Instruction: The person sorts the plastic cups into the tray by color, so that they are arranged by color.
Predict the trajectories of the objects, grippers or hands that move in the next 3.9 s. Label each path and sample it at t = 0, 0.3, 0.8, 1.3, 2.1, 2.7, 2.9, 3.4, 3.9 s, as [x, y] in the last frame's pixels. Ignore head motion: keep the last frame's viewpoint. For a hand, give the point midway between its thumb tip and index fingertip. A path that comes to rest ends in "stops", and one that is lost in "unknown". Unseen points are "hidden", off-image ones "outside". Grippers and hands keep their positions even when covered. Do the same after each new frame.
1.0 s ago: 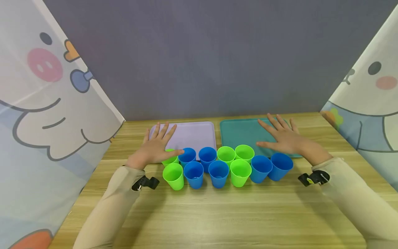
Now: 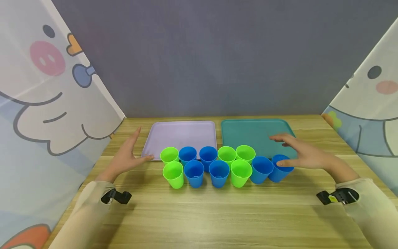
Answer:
blue plastic cup: [281, 168] [281, 168] [281, 168] [282, 168] [284, 167] [278, 144] [270, 138] [250, 128] [229, 122]
left hand: [142, 142] [136, 147] [134, 150] stops
right hand: [276, 152] [282, 161] [284, 167] [285, 168] [288, 166] [281, 142] [273, 135] [251, 124] [229, 119]

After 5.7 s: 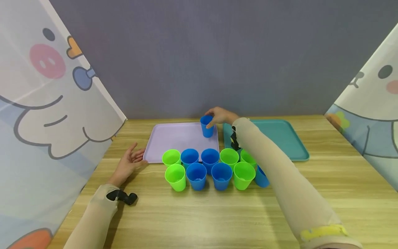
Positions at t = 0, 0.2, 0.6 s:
right hand: [205, 121] [206, 119] [213, 112]

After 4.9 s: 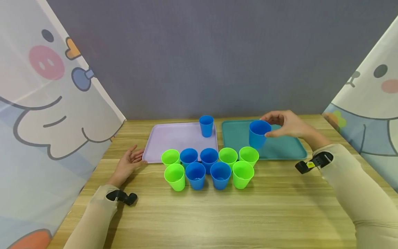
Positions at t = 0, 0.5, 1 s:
blue plastic cup: [259, 133] [236, 127] [218, 126]
right hand: [265, 129] [241, 121] [221, 121]

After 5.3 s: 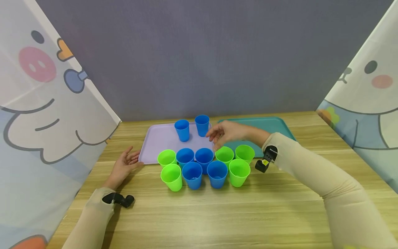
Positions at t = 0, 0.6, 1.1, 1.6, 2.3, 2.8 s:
blue plastic cup: [217, 174] [217, 174] [217, 174] [217, 174] [217, 174] [215, 165]
right hand: [209, 145] [219, 166] [219, 173] [218, 174] [219, 172] [218, 161]

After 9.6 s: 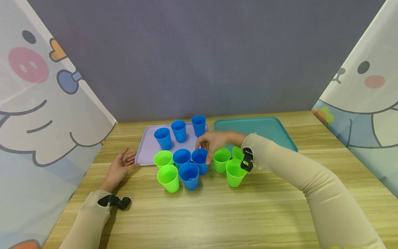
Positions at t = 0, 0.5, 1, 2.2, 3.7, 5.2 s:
blue plastic cup: [200, 160] [200, 160] [199, 159] [198, 138] [203, 138] [205, 145]
right hand: [200, 159] [200, 159] [199, 158] [198, 134] [202, 133] [183, 154]

